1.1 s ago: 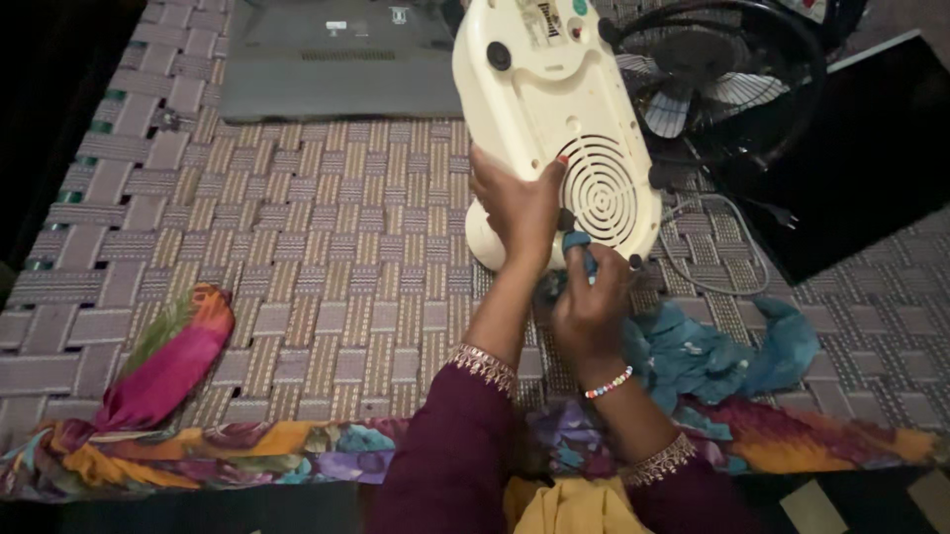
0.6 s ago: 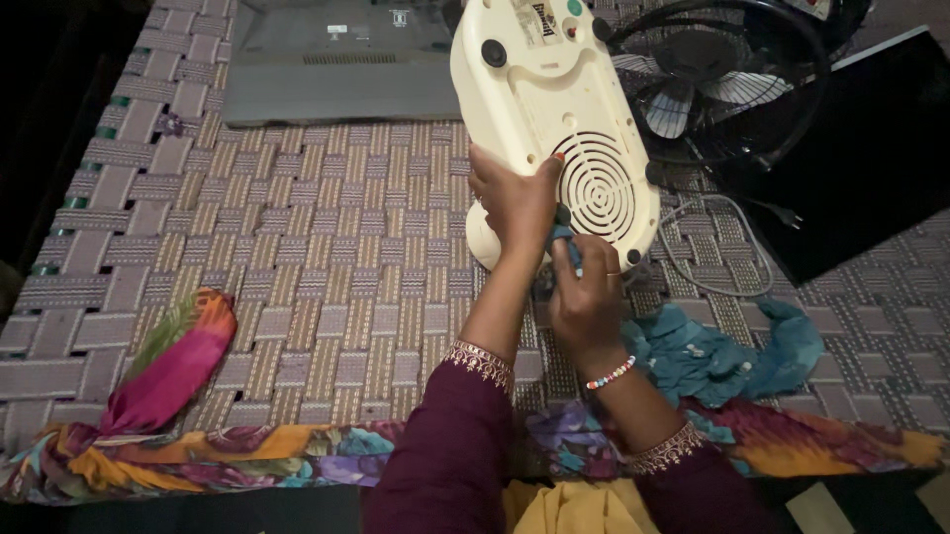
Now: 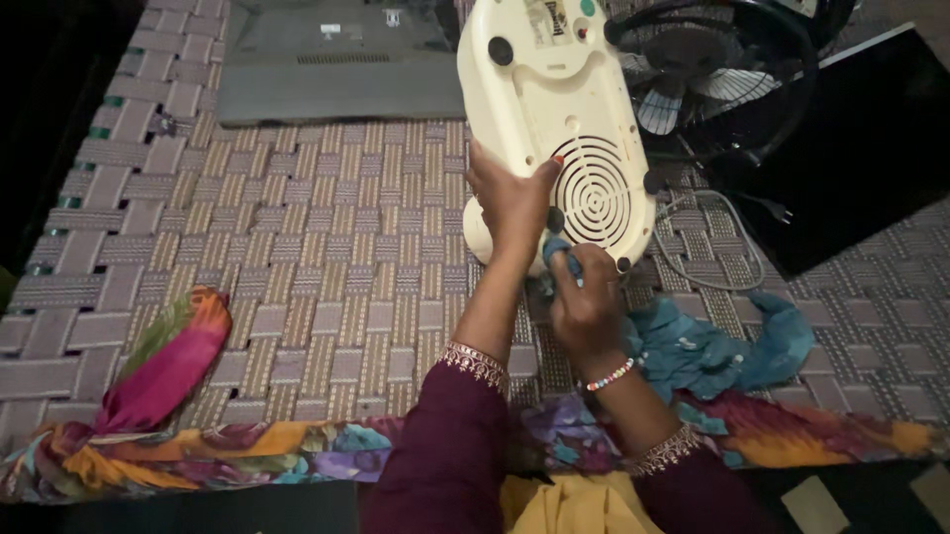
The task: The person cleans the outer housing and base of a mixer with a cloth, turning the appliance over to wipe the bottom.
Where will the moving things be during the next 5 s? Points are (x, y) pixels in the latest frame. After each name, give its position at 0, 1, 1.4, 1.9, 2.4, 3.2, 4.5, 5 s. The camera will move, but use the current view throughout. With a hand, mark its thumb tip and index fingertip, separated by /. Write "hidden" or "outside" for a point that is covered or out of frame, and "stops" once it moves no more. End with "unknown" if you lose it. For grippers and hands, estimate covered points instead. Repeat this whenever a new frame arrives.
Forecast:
cream plastic mixer base: (558, 119) (547, 122) (558, 129) (561, 131) (573, 137) (589, 157) (604, 156) (606, 167)
teal cleaning cloth: (695, 352) (694, 350) (703, 349) (697, 346) (694, 347) (705, 349) (715, 333) (721, 336)
left hand: (560, 164)/(471, 141) (536, 162)/(468, 128) (542, 167)/(476, 124) (547, 165)/(488, 129) (555, 172)/(499, 132) (555, 203)/(503, 140) (562, 195)/(526, 126) (553, 204)/(530, 129)
right hand: (566, 282)/(559, 253) (577, 310)/(576, 287) (636, 282)/(635, 258) (636, 282)/(625, 252) (612, 321)/(608, 290) (672, 273)/(670, 255) (655, 270)/(646, 254) (648, 281)/(638, 259)

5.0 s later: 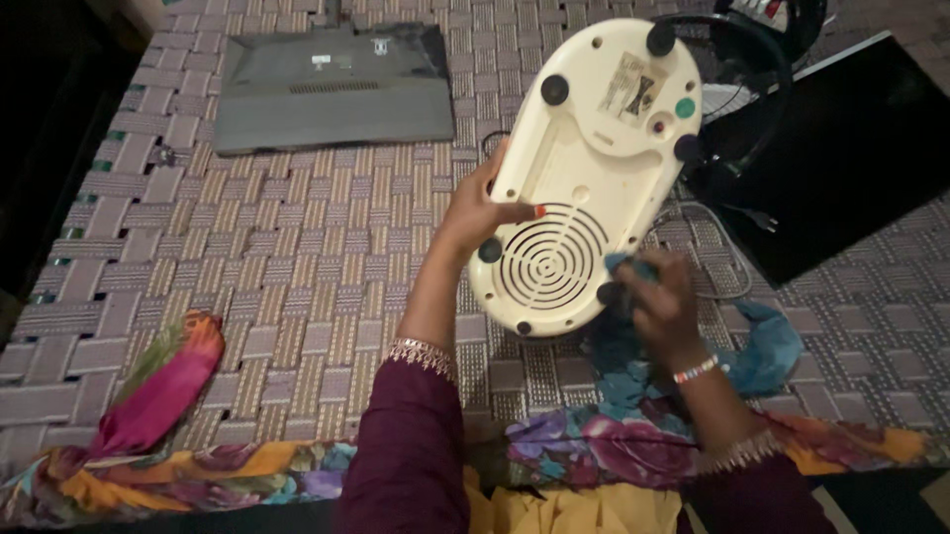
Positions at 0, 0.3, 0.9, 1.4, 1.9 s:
cream plastic mixer base: (588, 178) (593, 179) (599, 197) (594, 207) (594, 223)
teal cleaning cloth: (707, 344) (655, 345) (704, 367) (705, 373) (693, 362)
left hand: (536, 217)/(513, 142) (544, 224)/(519, 144) (551, 242)/(508, 160) (541, 236)/(502, 171) (538, 260)/(503, 184)
right hand: (634, 289)/(623, 269) (675, 223)/(665, 187) (601, 244)/(616, 216) (565, 273)/(558, 237) (546, 297)/(530, 257)

